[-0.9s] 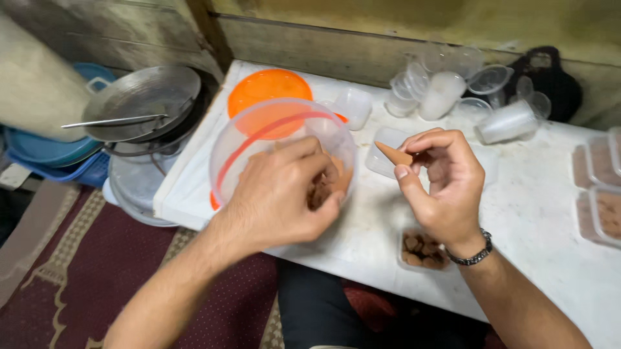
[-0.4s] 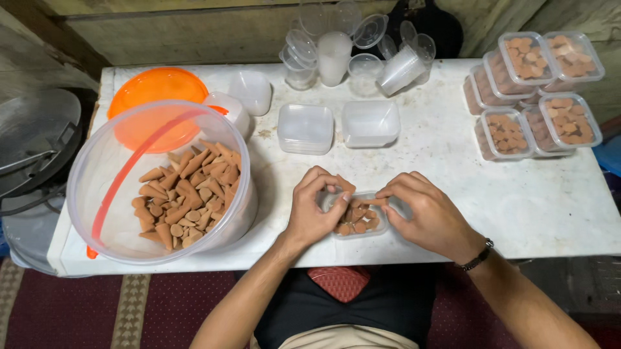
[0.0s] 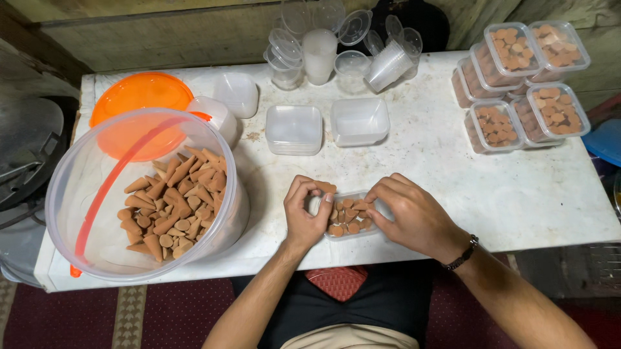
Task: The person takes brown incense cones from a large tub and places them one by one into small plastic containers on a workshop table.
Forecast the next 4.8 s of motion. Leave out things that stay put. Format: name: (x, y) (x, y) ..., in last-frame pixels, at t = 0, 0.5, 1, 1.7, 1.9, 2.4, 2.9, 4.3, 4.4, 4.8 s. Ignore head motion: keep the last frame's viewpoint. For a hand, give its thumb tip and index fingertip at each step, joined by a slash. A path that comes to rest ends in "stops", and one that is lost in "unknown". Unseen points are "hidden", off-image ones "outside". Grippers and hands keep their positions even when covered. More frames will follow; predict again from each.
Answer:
brown incense cone: (325, 187) (328, 188) (329, 189) (330, 189) (330, 189) (331, 190) (331, 190) (373, 212) (370, 213) (367, 213)
left hand: (331, 192)/(321, 196) (332, 194)/(323, 197) (334, 195)/(325, 197) (336, 195)/(325, 199) (335, 195)/(326, 198) (337, 195)/(326, 198) (336, 196)/(327, 198) (349, 207)/(348, 187) (344, 205)/(343, 188) (341, 204)/(341, 188)
right hand: (372, 211)/(371, 209) (366, 210)/(365, 205) (373, 209)/(371, 206) (366, 209)/(368, 214) (362, 209)/(365, 212) (361, 206)/(365, 209) (361, 207)/(359, 203) (383, 217)/(378, 212) (379, 219)/(375, 217) (371, 221)/(371, 220)

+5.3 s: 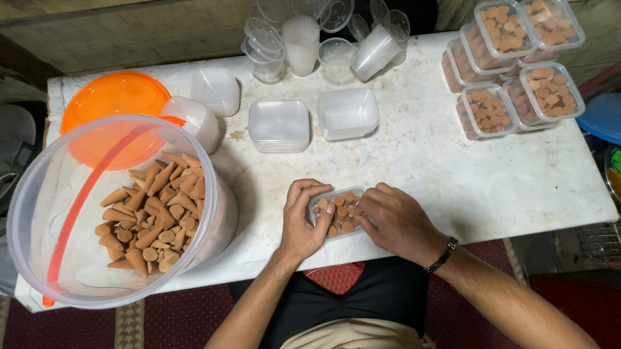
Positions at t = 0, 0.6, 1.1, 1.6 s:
left hand: (332, 204)/(330, 188) (332, 204)/(330, 187) (329, 208)/(328, 192) (145, 311)/(135, 265)
right hand: (360, 218)/(362, 218) (364, 217)/(362, 214) (364, 214)/(362, 208) (210, 235)/(214, 228)

